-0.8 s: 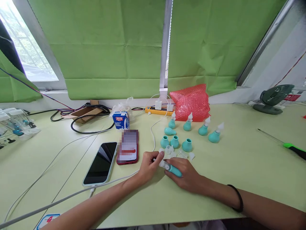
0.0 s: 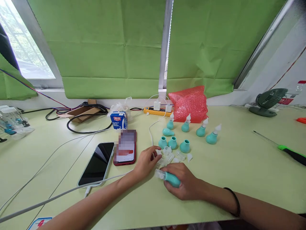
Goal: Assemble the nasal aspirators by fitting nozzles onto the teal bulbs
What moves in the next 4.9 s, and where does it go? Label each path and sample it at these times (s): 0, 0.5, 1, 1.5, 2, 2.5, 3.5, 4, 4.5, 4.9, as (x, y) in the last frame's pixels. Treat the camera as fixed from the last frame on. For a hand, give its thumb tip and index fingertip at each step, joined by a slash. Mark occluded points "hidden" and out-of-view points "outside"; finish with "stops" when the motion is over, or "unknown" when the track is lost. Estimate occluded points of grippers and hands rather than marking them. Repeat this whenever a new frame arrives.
teal bulb: (173, 180) (174, 169) (174, 166) (175, 166) (173, 168) (174, 166) (177, 163) (177, 163) (174, 166) (173, 178)
clear nozzle base: (161, 174) (164, 163) (165, 161) (166, 158) (166, 159) (166, 159) (166, 156) (167, 155) (163, 161) (163, 174)
left hand: (162, 155)/(162, 152) (163, 165)/(169, 158) (162, 163)/(166, 162) (163, 161)/(166, 155) (162, 160)/(162, 163) (162, 161)/(164, 163) (160, 158)/(164, 159) (160, 157)/(163, 158) (157, 157)/(165, 153) (166, 174)/(164, 174)
right hand: (167, 182)/(161, 173) (168, 168)/(165, 168) (168, 165)/(165, 164) (169, 164)/(166, 157) (167, 167)/(165, 156) (169, 164)/(165, 156) (168, 162)/(165, 155) (170, 163)/(168, 154) (165, 168)/(165, 163) (166, 178)/(168, 176)

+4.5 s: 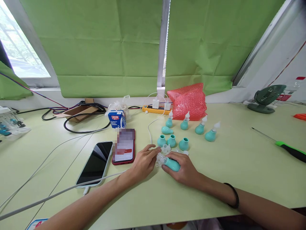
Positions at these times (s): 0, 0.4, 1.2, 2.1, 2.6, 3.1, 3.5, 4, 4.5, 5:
teal bulb: (173, 165) (172, 177) (167, 182) (174, 180) (174, 175) (182, 155) (186, 129) (182, 136) stops
teal bulb: (200, 129) (200, 129) (200, 129) (200, 129) (200, 129) (200, 129) (200, 129) (200, 129) (195, 135) (191, 140)
white nozzle tip: (205, 119) (205, 119) (205, 119) (205, 119) (205, 119) (205, 119) (205, 119) (206, 122) (207, 126) (208, 130)
clear nozzle base: (162, 160) (162, 172) hidden (154, 152) hidden hidden hidden hidden hidden hidden
left hand: (155, 155)/(164, 151) (165, 173)/(163, 172) (164, 165)/(155, 179) (156, 151)/(155, 148) (157, 153)/(160, 151) (164, 163)/(165, 148) (163, 166)/(164, 147) (163, 164)/(166, 150) (162, 163)/(166, 151) (161, 160)/(165, 152)
right hand: (164, 166)/(164, 162) (165, 177)/(167, 175) (161, 188)/(158, 176) (170, 185)/(169, 181) (169, 178)/(167, 173) (182, 155)/(182, 150) (187, 127)/(188, 124) (189, 125)/(192, 119) (195, 129)/(192, 125) (194, 139)/(189, 138)

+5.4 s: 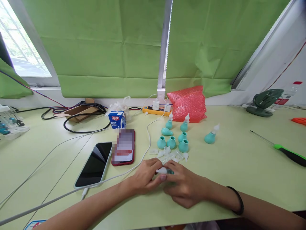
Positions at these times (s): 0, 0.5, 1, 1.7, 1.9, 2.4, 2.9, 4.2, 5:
teal bulb: (170, 172) (170, 176) (171, 177) (179, 166) (179, 168) (177, 169) (180, 164) (178, 164) (178, 170)
white nozzle tip: (162, 171) (154, 158) hidden hidden hidden hidden hidden hidden hidden
clear nozzle base: hidden (167, 173) (158, 171) (165, 162) (165, 164) (164, 165) (165, 161) (162, 165) (165, 176)
left hand: (166, 175)/(163, 178) (154, 147)/(153, 165) (158, 156)/(159, 154) (162, 163)/(167, 159) (163, 163)/(166, 164) (161, 160)/(164, 163) (160, 158)/(162, 158) (169, 171)/(163, 161) (172, 179)/(167, 178)
right hand: (171, 192)/(172, 194) (169, 195)/(172, 195) (167, 181)/(161, 170) (171, 163)/(169, 163) (171, 164)/(169, 165) (172, 167)/(170, 169) (172, 160)/(171, 160) (170, 161)/(171, 163) (170, 162)/(171, 168)

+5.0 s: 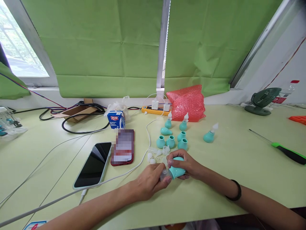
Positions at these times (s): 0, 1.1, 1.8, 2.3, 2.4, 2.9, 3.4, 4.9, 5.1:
teal bulb: (177, 169) (206, 168) (194, 139) (192, 137) stops
teal bulb: (208, 137) (208, 137) (208, 137) (208, 137) (209, 137) (197, 136) (164, 175) (159, 170) (161, 171)
white nozzle tip: (216, 126) (216, 126) (216, 126) (219, 129) (220, 129) (224, 133) (180, 166) hidden hidden
clear nozzle base: (164, 175) (174, 181) (170, 165) hidden hidden hidden hidden hidden hidden
clear nozzle base: (213, 130) (213, 130) hidden hidden hidden (209, 135) (175, 170) (163, 160) (163, 161)
left hand: (171, 178)/(166, 177) (163, 167)/(168, 155) (168, 179)/(176, 172) (167, 179)/(176, 171) unknown
right hand: (169, 162)/(170, 168) (218, 179)/(201, 170) (194, 137)/(198, 137) (207, 124)/(210, 119) (208, 128)/(208, 126) (211, 124)/(213, 124) (176, 155)/(180, 169) (168, 165)/(166, 163) (168, 164)/(166, 163)

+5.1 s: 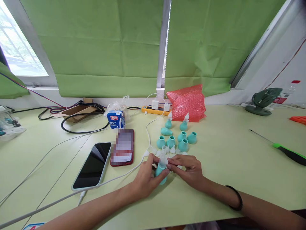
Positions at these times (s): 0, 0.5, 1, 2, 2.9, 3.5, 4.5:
left hand: (166, 170)/(160, 166) (166, 170)/(159, 168) (166, 171)/(159, 168) (167, 175)/(160, 174) (167, 174)/(161, 174) (166, 172)/(159, 170) (166, 172)/(159, 170)
right hand: (169, 166)/(166, 165) (169, 169)/(167, 162) (167, 168)/(167, 168) (169, 173)/(169, 170) (168, 171)/(169, 170) (169, 167)/(170, 168) (169, 167)/(168, 169)

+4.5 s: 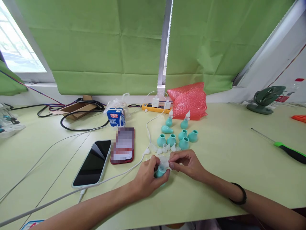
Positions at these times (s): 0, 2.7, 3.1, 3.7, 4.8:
teal bulb: (160, 172) (162, 175) (157, 170) (164, 180) (167, 182)
clear nozzle base: (164, 163) (171, 171) (169, 163) (171, 175) hidden
left hand: (167, 171)/(160, 168) (169, 175)/(171, 168) (164, 169)/(166, 164) (170, 181)/(169, 179) (177, 190)/(174, 182)

